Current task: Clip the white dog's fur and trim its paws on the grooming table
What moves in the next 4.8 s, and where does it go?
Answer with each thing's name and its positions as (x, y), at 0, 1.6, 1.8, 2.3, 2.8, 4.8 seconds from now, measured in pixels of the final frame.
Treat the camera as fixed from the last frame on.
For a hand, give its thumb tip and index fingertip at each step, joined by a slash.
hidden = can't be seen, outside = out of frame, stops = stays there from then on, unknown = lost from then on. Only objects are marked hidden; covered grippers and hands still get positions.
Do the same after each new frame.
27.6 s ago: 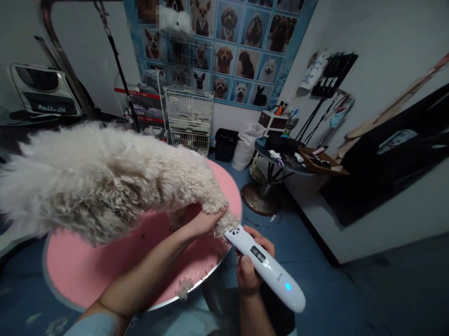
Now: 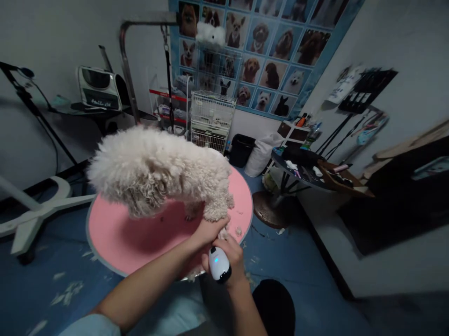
white electric pet clipper: (220, 262) (259, 277) (238, 286) (254, 269) (257, 237) (244, 267)
right hand: (208, 255)/(210, 247) (241, 261)/(253, 252) (227, 272)/(234, 267) (233, 260)/(239, 243) (241, 246)/(237, 225) (233, 261)/(246, 239)

